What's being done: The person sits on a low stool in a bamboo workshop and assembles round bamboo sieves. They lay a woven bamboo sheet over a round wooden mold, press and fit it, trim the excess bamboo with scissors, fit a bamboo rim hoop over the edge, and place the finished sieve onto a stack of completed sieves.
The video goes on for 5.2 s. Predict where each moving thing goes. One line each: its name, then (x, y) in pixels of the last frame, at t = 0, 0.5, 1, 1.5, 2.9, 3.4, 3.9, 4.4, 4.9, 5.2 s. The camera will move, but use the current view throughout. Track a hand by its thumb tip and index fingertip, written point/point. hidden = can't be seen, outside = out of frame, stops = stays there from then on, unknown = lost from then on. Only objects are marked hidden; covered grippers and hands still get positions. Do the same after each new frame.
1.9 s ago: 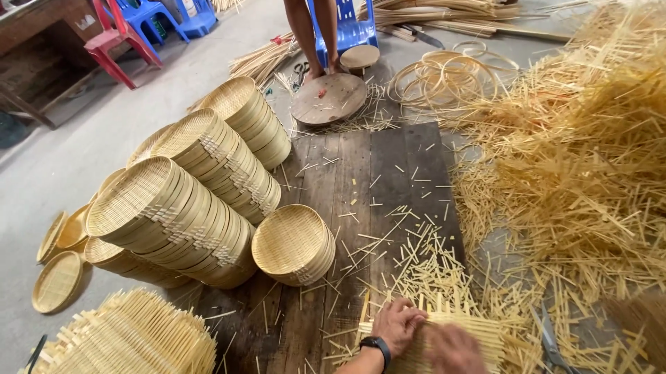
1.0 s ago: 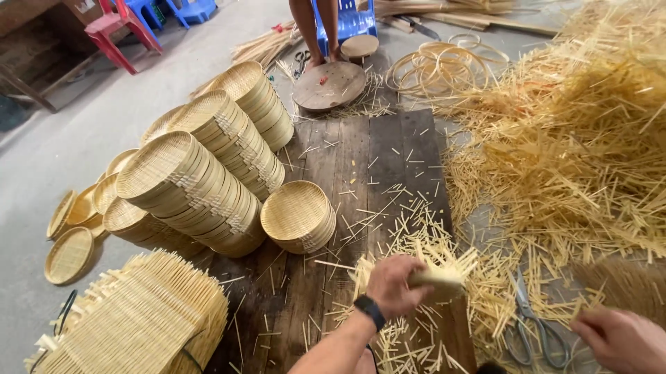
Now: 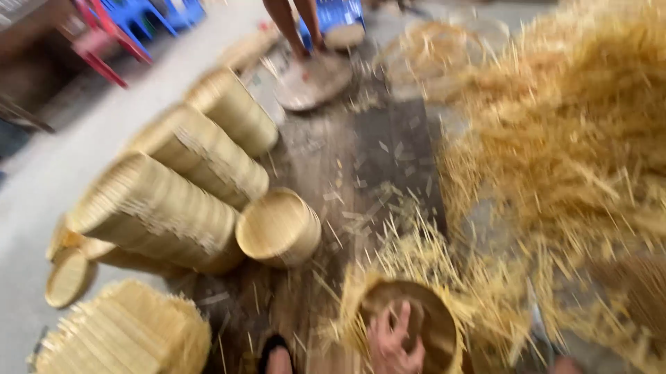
round wooden mold with handle: (408, 326) (399, 334) (412, 347) (410, 341) (399, 346) (396, 349) (400, 347) (400, 348) (401, 352) (402, 355)
large metal scissors: (541, 327) (506, 371) (485, 345) (484, 338) (469, 337) (480, 330) (483, 345) (459, 335) (454, 330) (451, 327)
round woven bamboo sieve: (408, 326) (399, 334) (412, 347) (410, 341) (397, 343) (395, 347) (400, 345) (400, 347) (401, 352) (402, 355)
left hand: (418, 334)/(409, 306) (408, 359)/(406, 308) (401, 367)/(427, 334) (440, 364)/(396, 310) (403, 373)/(411, 323) outside/(404, 339) (431, 372)/(388, 317) (422, 368)/(384, 315) (410, 372)/(405, 318) outside/(404, 319)
right hand: (501, 364)/(497, 355) outside (504, 359)/(517, 355) (491, 350)/(515, 351) (490, 347)/(501, 348) (491, 347)/(515, 351) (484, 368)/(513, 352) (477, 353)/(496, 345) (476, 357)/(495, 345) (469, 352)/(492, 337)

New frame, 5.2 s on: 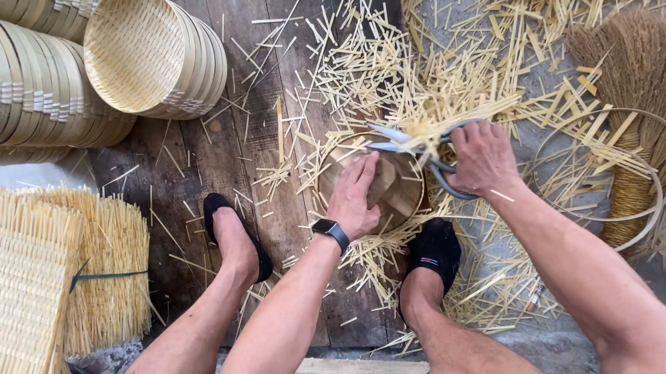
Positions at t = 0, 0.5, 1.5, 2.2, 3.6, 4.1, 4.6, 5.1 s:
round wooden mold with handle: (369, 185) (367, 185) (381, 189) (383, 175) (472, 164) (474, 170) (468, 173) (395, 151)
large metal scissors: (425, 145) (425, 146) (474, 114) stops
round woven bamboo sieve: (369, 185) (366, 184) (381, 189) (382, 178) (346, 171) (144, 55) (145, 59) (146, 69)
left hand: (372, 205)/(369, 148) (366, 205)/(389, 164) (343, 142)/(339, 142) (350, 204)/(357, 203) (398, 197)/(385, 166) (184, 116)/(191, 101) (180, 112)/(184, 97) (189, 183)/(166, 168)
right hand: (443, 162)/(470, 141) (453, 163)/(470, 156) (424, 182)/(432, 176) (421, 198)/(418, 195) (495, 183)/(495, 165) (497, 183)/(501, 165) (491, 186)/(494, 167) (447, 146)/(418, 143)

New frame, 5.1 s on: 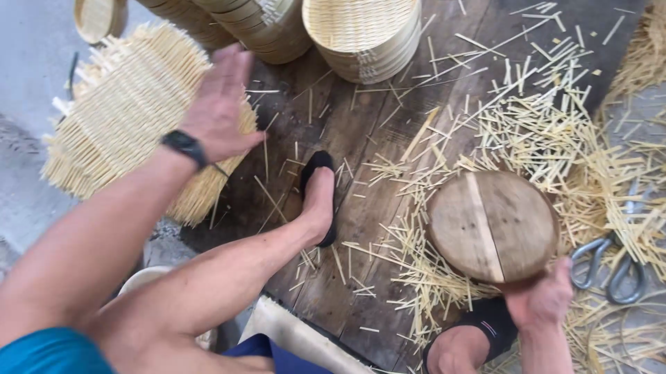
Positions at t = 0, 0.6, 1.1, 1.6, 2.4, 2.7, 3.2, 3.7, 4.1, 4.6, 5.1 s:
round wooden mold with handle: (492, 226) (458, 213) hidden hidden hidden hidden hidden hidden hidden hidden hidden
woven bamboo sheet: (135, 114) (36, 52) (465, 232) (463, 229) (466, 229) (466, 229) (466, 229) (466, 229) (466, 229) (466, 229) (469, 222)
thin bamboo rim hoop: outside outside outside outside outside (532, 245) (477, 229) (456, 229) (456, 230) (455, 232) (462, 229)
left hand: (330, 141)/(318, 116) (311, 174)/(318, 183) (430, 279)/(446, 256) (412, 214)/(406, 201) (523, 210)/(538, 219) (456, 177)/(481, 202) (416, 171)/(416, 186) (410, 196)/(413, 188) (410, 197)/(408, 191) (412, 202)/(410, 194) (469, 189)/(469, 176)
right hand: (549, 254)/(515, 233) (521, 249)/(524, 240) (504, 256)/(507, 246) (518, 263)/(532, 259) outside (655, 303)/outside (582, 226)/(563, 244) (513, 250)/(520, 249) (519, 247)/(528, 246) (514, 248)/(521, 248) (414, 265)/(445, 223)

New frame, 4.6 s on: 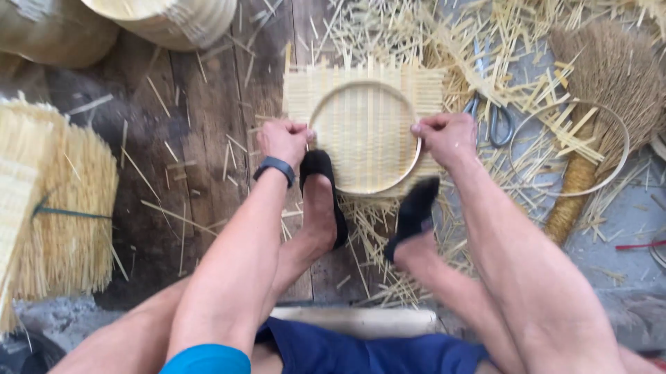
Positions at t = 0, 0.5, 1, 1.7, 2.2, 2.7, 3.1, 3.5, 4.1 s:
round wooden mold with handle: hidden hidden hidden hidden (354, 126) (360, 127) (353, 127) (355, 130) (364, 138)
large metal scissors: (485, 100) (485, 100) (485, 100) (485, 100) (473, 107) (480, 132) (443, 150) (447, 138) (427, 120)
woven bamboo sheet: (363, 130) (365, 120) (368, 125) (373, 112) (361, 126) (368, 124) (359, 125) (361, 127) (369, 134)
thin bamboo rim hoop: (363, 138) (364, 131) (368, 134) (372, 112) (358, 129) (365, 125) (357, 126) (359, 128) (368, 136)
left hand: (311, 130)/(305, 123) (352, 89)/(346, 75) (359, 85)/(361, 86) (381, 100)/(369, 69) (379, 155)/(338, 115) (381, 153)/(382, 104) (371, 141)/(349, 93) (371, 146)/(352, 94) (366, 158)/(368, 102)
right hand: (416, 126)/(423, 122) (340, 187)/(346, 133) (352, 149)/(352, 133) (561, 58)/(546, 66) (452, 140)/(475, 124) (454, 158)/(453, 155) (416, 159)/(415, 171) (430, 156)/(454, 157) (442, 132)/(461, 135)

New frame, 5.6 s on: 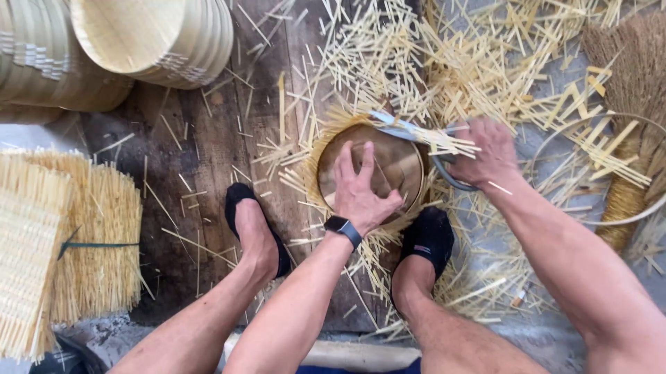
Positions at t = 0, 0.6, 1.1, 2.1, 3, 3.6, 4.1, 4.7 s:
round wooden mold with handle: (369, 175) (369, 174) (372, 176) (374, 181) (370, 175) (389, 177) (396, 178) (394, 161)
large metal scissors: (427, 139) (439, 142) (434, 141) (438, 143) (524, 190) (488, 117) (478, 106) (478, 106)
woven bamboo sheet: (366, 172) (368, 173) (376, 175) (377, 181) (377, 171) (396, 173) (402, 175) (396, 162)
thin bamboo rim hoop: (369, 175) (370, 175) (376, 176) (377, 181) (377, 171) (396, 173) (402, 175) (396, 162)
left hand: (393, 195)/(364, 142) (375, 195)/(359, 140) (367, 201)/(385, 153) (385, 228)/(392, 193) (372, 179)/(347, 163) (391, 123)/(382, 125) (365, 129)/(359, 127) (346, 179)/(351, 178)
right hand: (458, 154)/(473, 139) (450, 150)/(476, 143) (457, 156)/(474, 145) (451, 161)/(475, 148) (527, 208)/(531, 196) (463, 160)/(475, 149) (440, 174)/(445, 171) (435, 185)/(430, 182)

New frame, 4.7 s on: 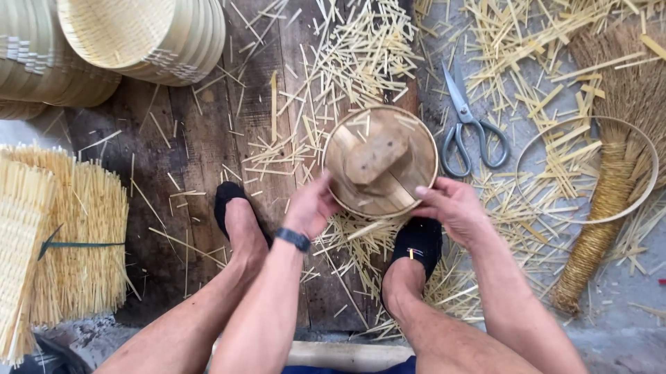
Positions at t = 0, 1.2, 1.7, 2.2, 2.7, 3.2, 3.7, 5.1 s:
round wooden mold with handle: (380, 161) (439, 182) (469, 176) (469, 180) (477, 185) (380, 161) (360, 145) hidden
woven bamboo sheet: (380, 163) (329, 148) (349, 145) (248, 34) (108, 10) (106, 20) stops
thin bamboo rim hoop: (380, 163) (329, 148) (349, 145) (248, 34) (108, 10) (106, 20) stops
woven bamboo sheet: (21, 249) (21, 249) (21, 249) (21, 249) (21, 249) (21, 249) outside (365, 157)
left hand: (332, 178)/(337, 177) (287, 141)/(304, 138) (310, 192)/(328, 174) (248, 108)/(258, 104) (153, 62)/(165, 45) (332, 159)/(337, 159) (202, 200)/(209, 200) (310, 169)/(305, 159)
right hand: (420, 187)/(416, 183) (484, 187)/(440, 158) (512, 186)/(478, 162) (507, 185)/(477, 168) (513, 188)/(492, 175) (426, 138)/(393, 137) (410, 158)/(401, 160) (447, 154)/(459, 137)

